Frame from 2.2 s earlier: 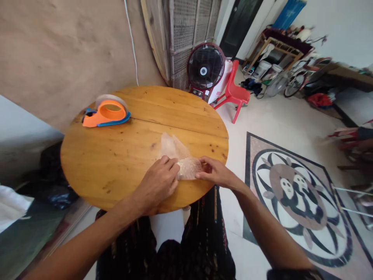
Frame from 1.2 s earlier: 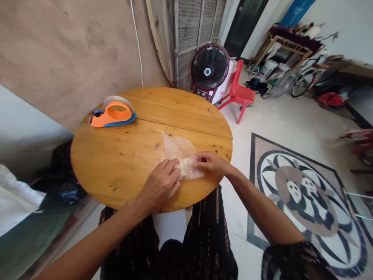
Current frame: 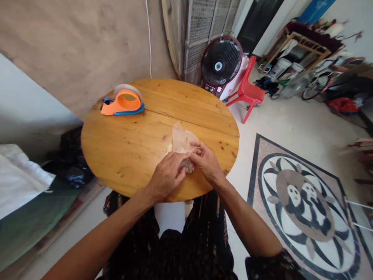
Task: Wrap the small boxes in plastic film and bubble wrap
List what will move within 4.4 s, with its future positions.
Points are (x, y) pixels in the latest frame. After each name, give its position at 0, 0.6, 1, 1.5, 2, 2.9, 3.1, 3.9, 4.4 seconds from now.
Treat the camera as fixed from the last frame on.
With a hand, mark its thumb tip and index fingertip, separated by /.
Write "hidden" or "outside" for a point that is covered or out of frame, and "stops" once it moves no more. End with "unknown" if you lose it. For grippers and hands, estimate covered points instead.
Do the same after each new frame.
small white box in bubble wrap: (186, 159) (185, 160) (185, 161) (184, 155) (185, 155) (189, 154) stops
left hand: (182, 166)/(189, 160) (183, 174)/(191, 162) (190, 172)/(187, 172) (187, 165)/(187, 171) (186, 165)/(187, 170) (187, 162)/(186, 169) (186, 162)/(186, 168) (186, 164)/(186, 166) (185, 163)/(185, 164)
right hand: (187, 154)/(190, 145) (192, 163)/(181, 142) (188, 159)/(177, 140) (205, 138)/(201, 136) (190, 134)/(185, 129) (198, 117)/(196, 118) (210, 141)/(202, 128) (196, 136)/(187, 129) (186, 124)/(189, 128)

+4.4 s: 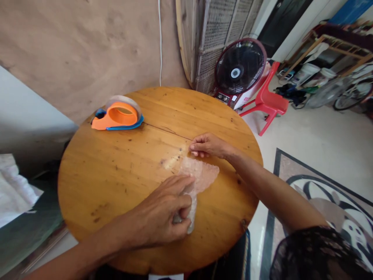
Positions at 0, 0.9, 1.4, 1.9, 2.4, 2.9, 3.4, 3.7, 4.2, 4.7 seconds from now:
small white box in bubble wrap: (191, 194) (190, 199) (190, 198) (190, 194) (189, 195) (190, 196) (192, 198) (189, 202) stops
left hand: (182, 215)/(181, 220) (184, 216)/(182, 220) (185, 217)/(181, 219) (183, 216)/(180, 219) (183, 217)/(180, 221) (185, 215)/(182, 221) (187, 218)/(202, 200) (186, 217)/(197, 189) (186, 214)/(191, 188) (183, 215)/(192, 188)
right hand: (189, 149)/(194, 153) (197, 174)/(194, 176) (191, 166)/(190, 170) (191, 167)/(193, 171) (192, 162)/(189, 162) (190, 162)/(190, 162) (191, 162)/(191, 163) (190, 161)/(191, 162) (190, 166)/(192, 161) (189, 161)/(189, 162)

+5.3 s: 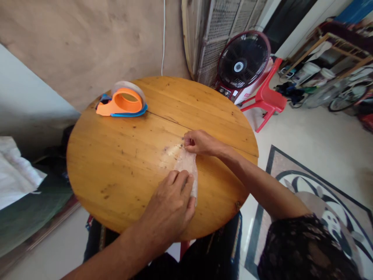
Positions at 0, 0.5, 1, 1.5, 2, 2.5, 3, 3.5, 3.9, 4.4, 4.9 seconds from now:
small white box in bubble wrap: (188, 173) (187, 182) (185, 192) (185, 193) (179, 194) (188, 193) (188, 194) (187, 191) (187, 163) (185, 167) (187, 167)
left hand: (190, 193)/(196, 178) (188, 195)/(194, 182) (188, 197)/(184, 194) (187, 206)/(192, 197) (181, 202)/(181, 194) (181, 205)/(187, 199) (179, 204)/(188, 198) (181, 196)/(190, 189) (187, 150)/(188, 152) (185, 170)/(185, 155) (188, 168)/(185, 149)
right hand: (189, 147)/(189, 148) (192, 167)/(201, 174) (190, 188)/(198, 192) (189, 195)/(198, 191) (189, 210)/(192, 215) (189, 233)/(179, 220) (182, 279)/(173, 263) (192, 198)/(184, 183) (189, 162)/(188, 157) (185, 168)/(184, 163) (196, 159)/(192, 148)

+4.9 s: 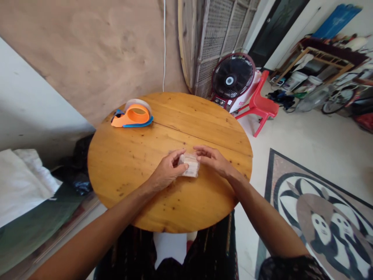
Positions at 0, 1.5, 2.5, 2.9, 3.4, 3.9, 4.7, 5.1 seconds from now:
small white box in bubble wrap: (189, 166) (191, 163) (192, 158) (190, 160) (187, 164) stops
left hand: (190, 165)/(186, 151) (191, 159)/(196, 154) (181, 147)/(182, 142) (186, 156)/(185, 151) (178, 149)/(182, 145) (186, 164)/(185, 150) unknown
right hand: (196, 158)/(192, 150) (192, 155)/(191, 160) (202, 173)/(209, 149) (192, 167)/(192, 153) (196, 175)/(203, 148) (189, 170)/(189, 158) (199, 184)/(203, 161) (196, 177)/(201, 158)

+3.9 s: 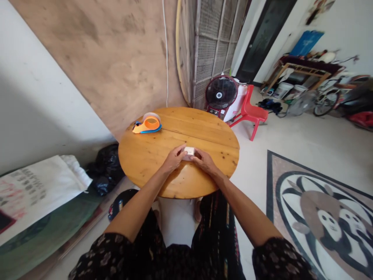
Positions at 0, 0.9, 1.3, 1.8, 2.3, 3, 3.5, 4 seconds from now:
right hand: (190, 158)/(190, 151) (198, 167)/(200, 152) (195, 162)/(198, 150) (199, 161)/(203, 148) (195, 166)/(195, 150) (192, 160)/(190, 149) (194, 160)/(192, 151) (191, 163)/(192, 150)

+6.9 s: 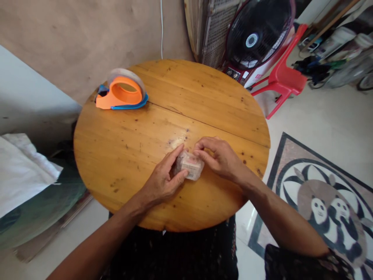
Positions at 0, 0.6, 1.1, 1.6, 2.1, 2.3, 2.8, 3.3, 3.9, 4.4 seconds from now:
left hand: (188, 172)/(185, 145) (187, 176)/(185, 143) (187, 178)/(187, 142) (187, 175)/(185, 143) (187, 168)/(187, 145) (187, 162)/(186, 143) (189, 168)/(191, 147) (189, 170)/(194, 149) (188, 170)/(195, 152) (189, 172)/(189, 149)
right hand: (195, 153)/(196, 158) (201, 168)/(193, 173) (201, 169)/(194, 169) (198, 164)/(196, 166) (198, 159)/(195, 162) (199, 154)/(195, 157) (202, 155)/(198, 159) (204, 159)/(200, 155) (206, 156)/(203, 154) (199, 175)/(198, 160)

